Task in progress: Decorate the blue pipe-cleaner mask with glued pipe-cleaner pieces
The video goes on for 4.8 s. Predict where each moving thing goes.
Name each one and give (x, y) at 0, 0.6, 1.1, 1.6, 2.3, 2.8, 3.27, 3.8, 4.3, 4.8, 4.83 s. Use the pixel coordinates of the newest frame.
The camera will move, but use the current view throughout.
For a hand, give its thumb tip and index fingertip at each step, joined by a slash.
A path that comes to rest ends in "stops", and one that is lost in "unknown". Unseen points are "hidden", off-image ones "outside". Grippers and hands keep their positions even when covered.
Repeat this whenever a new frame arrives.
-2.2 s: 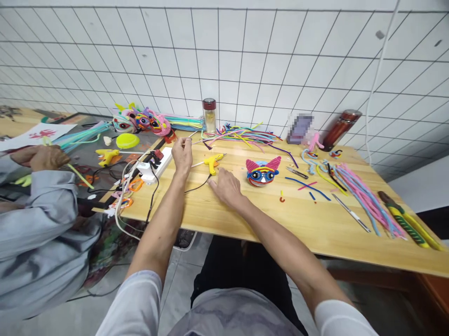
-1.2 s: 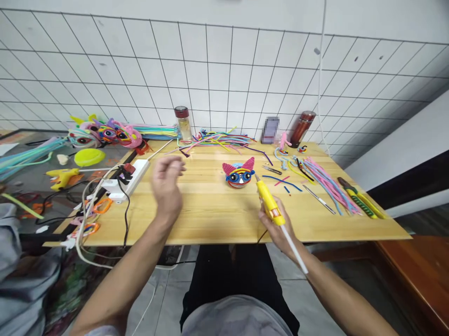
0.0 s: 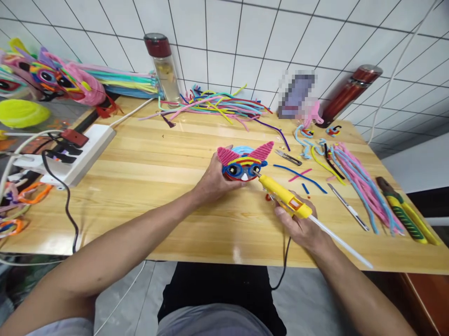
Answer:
yellow hot glue gun: (283, 195) (281, 194) (281, 194) (281, 194) (281, 194) (293, 196) (276, 198) (190, 176) (180, 169) stops
blue pipe-cleaner mask with pink ears: (243, 166) (243, 166) (243, 166) (243, 166) (243, 166) (241, 163) (215, 138) (177, 103) (227, 155) (249, 177) (249, 178)
left hand: (246, 184)/(235, 148) (247, 184)/(235, 148) (247, 184)/(234, 148) (247, 184)/(235, 149) (247, 184)/(235, 149) (247, 181)/(237, 152) (233, 154)/(213, 127) (212, 135)/(177, 103) unknown
right hand: (276, 205)/(275, 207) (273, 204)/(269, 201) (273, 204)/(268, 201) (273, 203)/(268, 202) (273, 204)/(270, 202) (279, 206)/(279, 203) (272, 209)/(272, 194) (190, 179)/(197, 165) (281, 203)/(275, 202) (267, 197)/(266, 199) (267, 196)/(266, 199)

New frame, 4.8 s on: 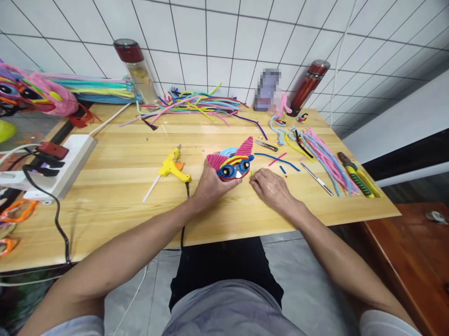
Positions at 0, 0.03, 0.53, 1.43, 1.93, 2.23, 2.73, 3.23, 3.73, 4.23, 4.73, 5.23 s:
small curved red pipe-cleaner piece: (255, 177) (255, 177) (258, 172) (246, 170) (250, 167) (251, 169) (254, 169) (263, 175) (259, 201) (264, 211) (266, 219) (264, 220)
left hand: (240, 178)/(231, 160) (240, 178)/(231, 160) (241, 179)/(232, 157) (240, 181)/(227, 157) (241, 180)/(227, 156) (240, 180)/(227, 155) (240, 180)/(226, 155) (222, 161)/(208, 150) (259, 203)/(251, 205) (264, 212)/(254, 212) (268, 220)/(253, 220) (264, 223)/(258, 224)
right hand: (252, 181)/(251, 183) (252, 181)/(251, 184) (261, 175)/(258, 177) (247, 172)/(243, 172) (254, 172)/(251, 172) (254, 175)/(252, 175) (256, 175)/(256, 175) (265, 176)/(264, 177) (265, 202)/(262, 200) (271, 209)/(264, 206) (272, 215)/(266, 219) (269, 215)/(263, 219)

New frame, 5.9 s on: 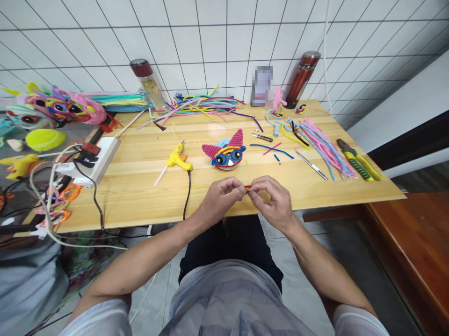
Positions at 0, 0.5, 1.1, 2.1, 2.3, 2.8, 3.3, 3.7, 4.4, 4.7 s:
small curved red pipe-cleaner piece: (248, 188) (245, 185) (242, 182) (240, 181) (239, 169) (233, 166) (236, 170) (238, 169) (235, 156) (235, 155)
left hand: (246, 191)/(242, 195) (244, 189)/(240, 192) (243, 184)/(241, 189) (241, 180)/(236, 187) (234, 175)/(233, 179) (231, 166)/(226, 172) (235, 166)/(231, 170) (237, 164)/(232, 172) (227, 165)/(225, 169) (229, 165)/(230, 168)
right hand: (251, 190)/(249, 193) (249, 189)/(248, 193) (246, 183)/(246, 185) (245, 184)/(240, 185) (244, 170)/(240, 172) (238, 166)/(235, 169) (240, 170)/(238, 172) (241, 170)/(238, 170) (240, 157)/(235, 159) (240, 157)/(235, 158)

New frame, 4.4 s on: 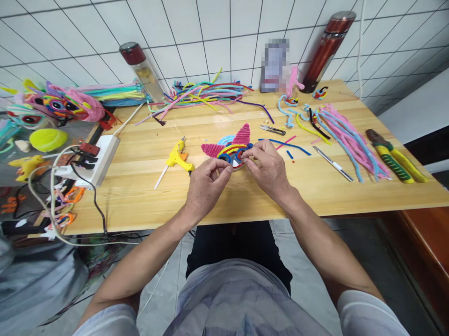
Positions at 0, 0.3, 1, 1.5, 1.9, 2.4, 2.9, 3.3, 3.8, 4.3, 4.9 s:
left hand: (231, 168)/(229, 172) (233, 168)/(234, 171) (233, 147)/(233, 131) (237, 151)/(235, 140) (239, 150)/(236, 141) (238, 151)/(238, 142) (237, 150)/(237, 142) (237, 150)/(237, 143) (237, 150)/(237, 143) (239, 151)/(237, 143) (238, 155)/(235, 144)

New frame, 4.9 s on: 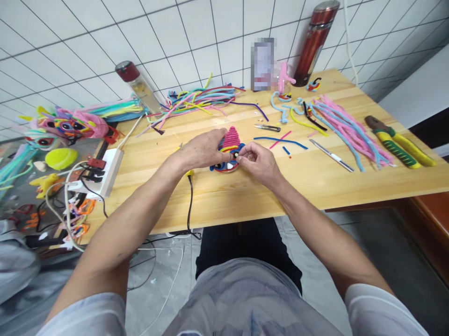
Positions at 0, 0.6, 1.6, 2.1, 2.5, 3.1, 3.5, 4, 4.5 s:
right hand: (238, 159)/(241, 157) (239, 160)/(241, 158) (238, 153)/(241, 153) (237, 154)/(240, 154) (246, 166)/(240, 163) (242, 169)/(235, 162) (240, 172)/(232, 161) stops

